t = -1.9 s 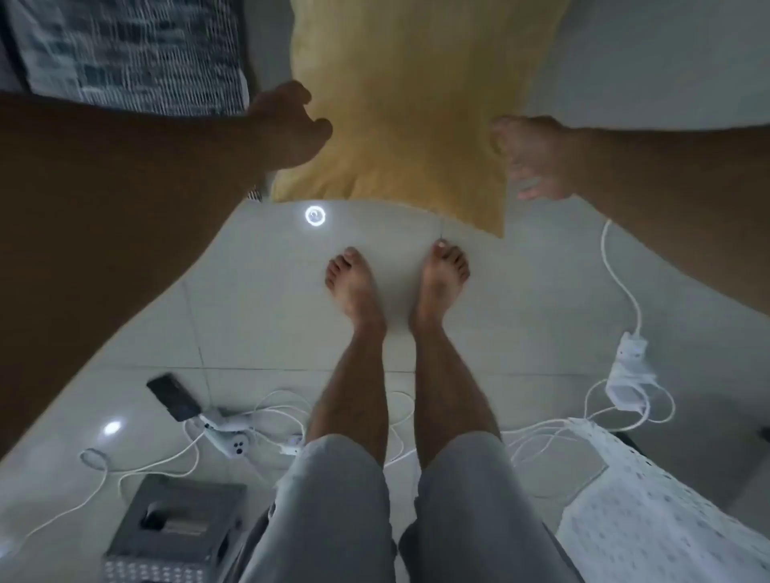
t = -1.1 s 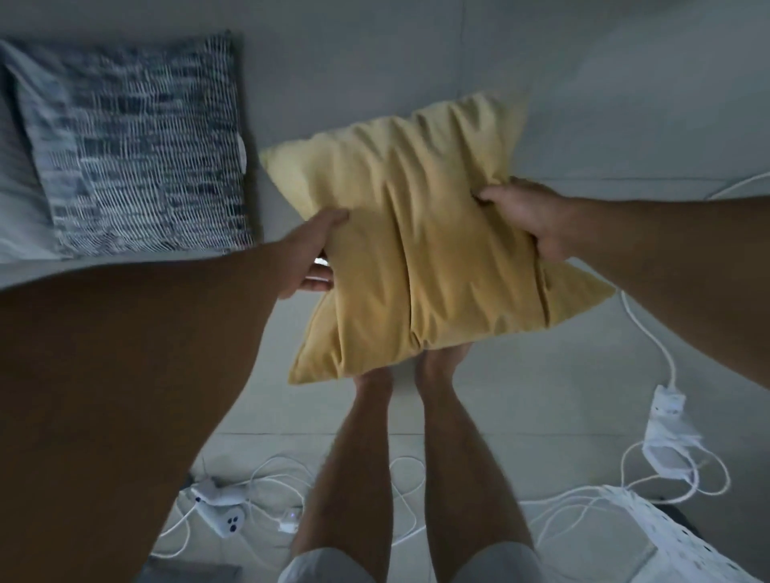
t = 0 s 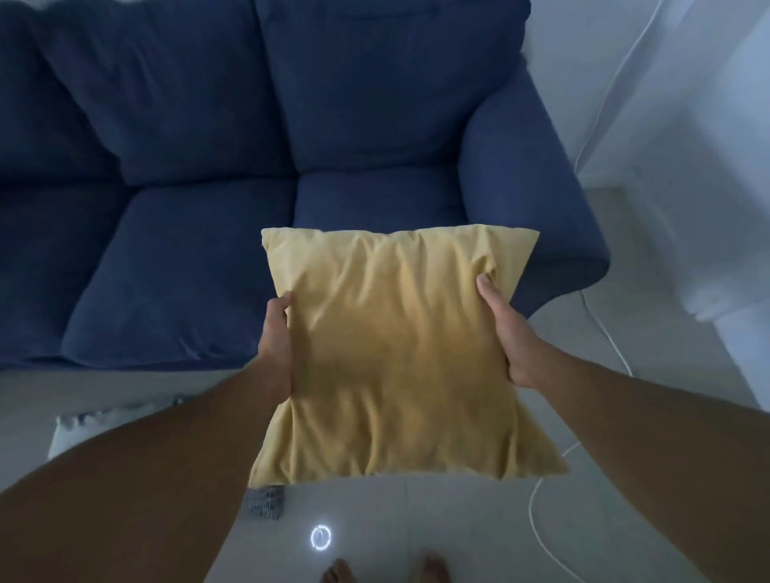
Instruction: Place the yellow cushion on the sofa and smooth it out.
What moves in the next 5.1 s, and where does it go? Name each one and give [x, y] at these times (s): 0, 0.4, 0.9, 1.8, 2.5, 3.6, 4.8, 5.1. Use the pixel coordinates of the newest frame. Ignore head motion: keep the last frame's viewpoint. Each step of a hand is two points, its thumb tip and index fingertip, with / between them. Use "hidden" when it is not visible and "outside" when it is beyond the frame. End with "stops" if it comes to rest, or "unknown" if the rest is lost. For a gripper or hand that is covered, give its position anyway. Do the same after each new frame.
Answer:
yellow cushion: [397, 355] [419, 259] [399, 160] [386, 121] [387, 139] [386, 130] stops
left hand: [290, 290]/[316, 313] [291, 128]/[317, 178] [269, 15]/[319, 83] [312, 23]/[323, 59] [310, 59]/[313, 72] [375, 84]/[369, 57] [372, 139]/[364, 105] [385, 185]/[386, 142]
right hand: [472, 274]/[463, 298] [534, 128]/[525, 161] outside/[501, 36] [443, 37]/[462, 38] [436, 71]/[448, 74] [395, 93]/[394, 66] [408, 138]/[408, 103] [401, 174]/[397, 140]

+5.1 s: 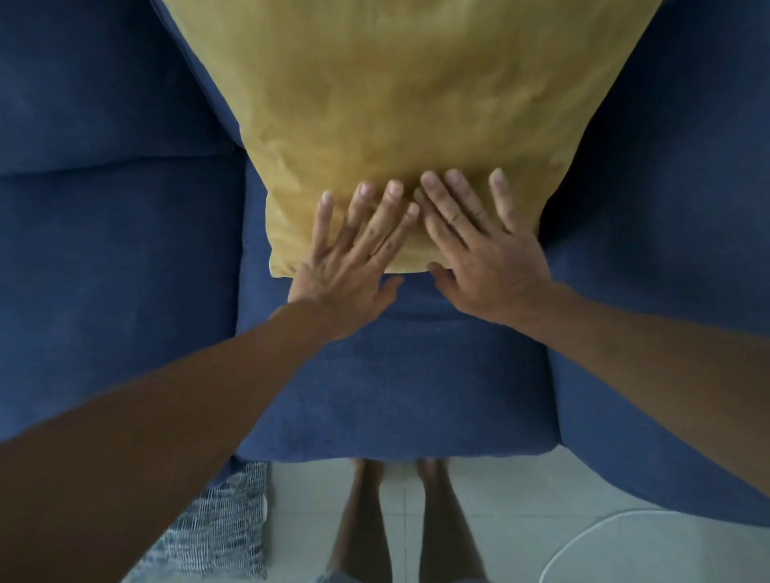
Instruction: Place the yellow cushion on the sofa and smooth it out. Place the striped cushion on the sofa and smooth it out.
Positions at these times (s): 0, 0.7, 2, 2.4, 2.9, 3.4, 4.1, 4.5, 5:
yellow cushion: [407, 102] [406, 120] [405, 95] [399, 84] [405, 86] [401, 88] [441, 123] stops
left hand: [399, 271]/[407, 203] [289, 232]/[282, 246] [269, 187]/[292, 196] [246, 190]/[258, 196] outside/[197, 4] outside [308, 488]/[310, 488] outside outside
right hand: [435, 249]/[432, 182] [534, 217]/[515, 236] [560, 145]/[528, 145] [534, 146]/[506, 141] outside outside [421, 399]/[432, 372] [313, 560]/[321, 509] outside

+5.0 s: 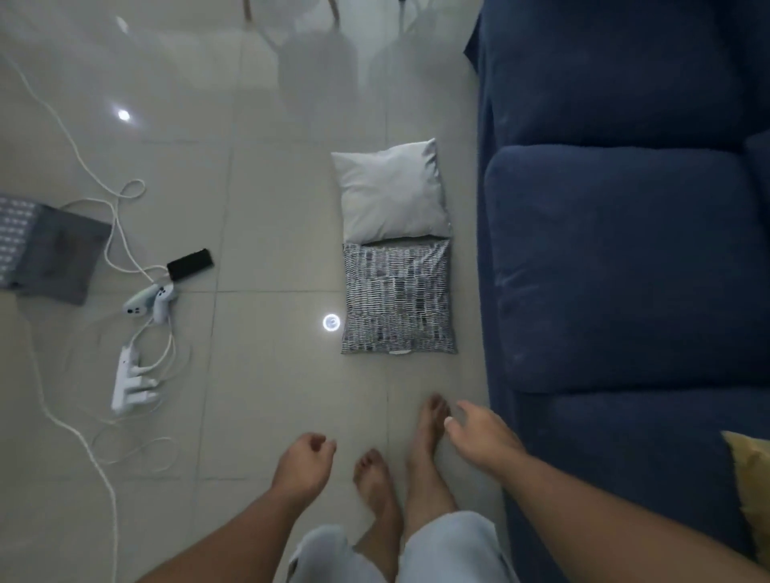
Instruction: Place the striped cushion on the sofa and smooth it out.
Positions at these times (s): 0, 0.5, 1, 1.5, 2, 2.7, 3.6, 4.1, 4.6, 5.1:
grey and white striped cushion: [398, 296] [398, 296] [398, 296] [389, 293] [385, 259] [541, 166] outside outside outside outside
left hand: [331, 441]/[324, 442] [349, 328]/[345, 336] [362, 300]/[358, 308] [363, 277]/[365, 289] [348, 241]/[353, 248] [507, 100]/[511, 123] outside outside outside outside
right hand: [447, 416]/[455, 405] [434, 303]/[443, 303] [425, 291]/[434, 299] [409, 279]/[434, 291] [432, 249]/[422, 256] [623, 137]/[592, 181] outside outside outside outside

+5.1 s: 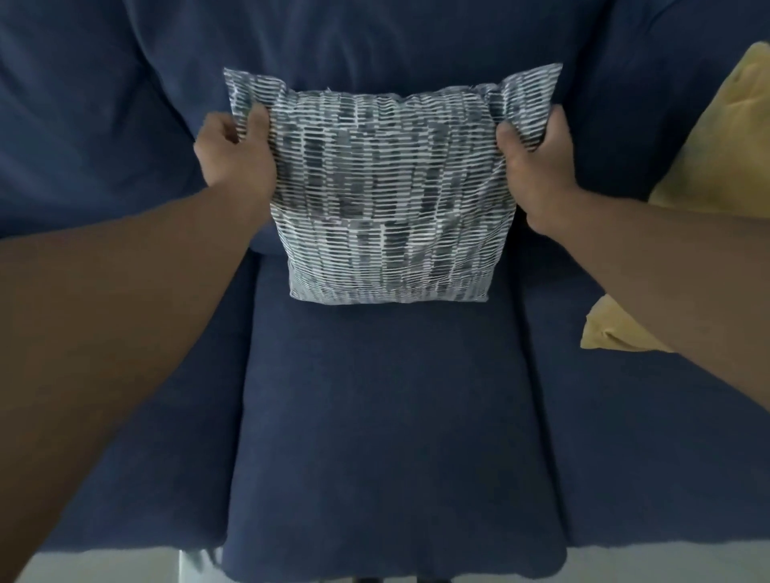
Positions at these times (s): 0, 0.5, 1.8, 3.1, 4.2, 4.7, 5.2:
left hand: [257, 102]/[253, 133] [270, 218]/[274, 234] [256, 176]/[271, 198] [355, 270]/[316, 213] [360, 319]/[380, 273] [303, 301]/[294, 294] [298, 301]/[293, 299]
right hand: [502, 125]/[511, 114] [454, 261]/[477, 246] [500, 231]/[494, 234] [435, 277]/[435, 238] [404, 331]/[387, 278] [477, 289]/[492, 286] [480, 294]/[471, 291]

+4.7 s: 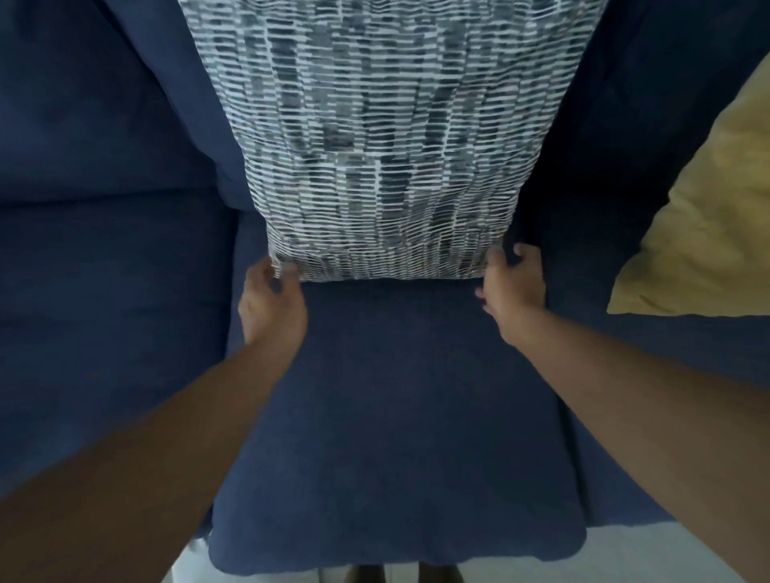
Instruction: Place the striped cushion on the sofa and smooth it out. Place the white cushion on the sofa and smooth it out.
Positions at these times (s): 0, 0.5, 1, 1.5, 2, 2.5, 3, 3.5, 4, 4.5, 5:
grey and white striped cushion: [387, 132] [388, 141] [390, 140] [390, 140] [394, 135] [392, 139] [435, 147] stops
left hand: [289, 263]/[277, 255] [284, 265]/[279, 262] [273, 270]/[273, 261] [264, 264]/[265, 258] [299, 91]/[247, 32] [330, 75]/outside [382, 347]/[346, 295] outside/[254, 546] outside outside outside
right hand: [497, 246]/[512, 244] [496, 254]/[486, 251] [500, 275]/[493, 267] [501, 275]/[498, 271] [512, 127]/[549, 69] [490, 82]/outside [436, 320]/[447, 271] [308, 508]/[313, 455] outside outside outside

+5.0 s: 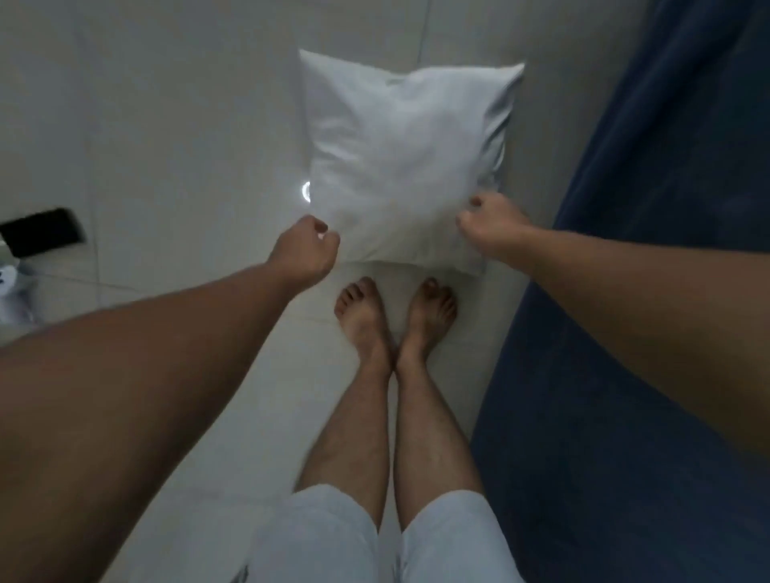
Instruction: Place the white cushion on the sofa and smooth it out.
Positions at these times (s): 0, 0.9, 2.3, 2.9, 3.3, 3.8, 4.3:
white cushion: [403, 166] [378, 297] outside outside hidden outside outside
left hand: [335, 236]/[321, 234] [328, 248]/[329, 276] unknown
right hand: [463, 217]/[470, 214] [429, 272]/[441, 271] outside unknown

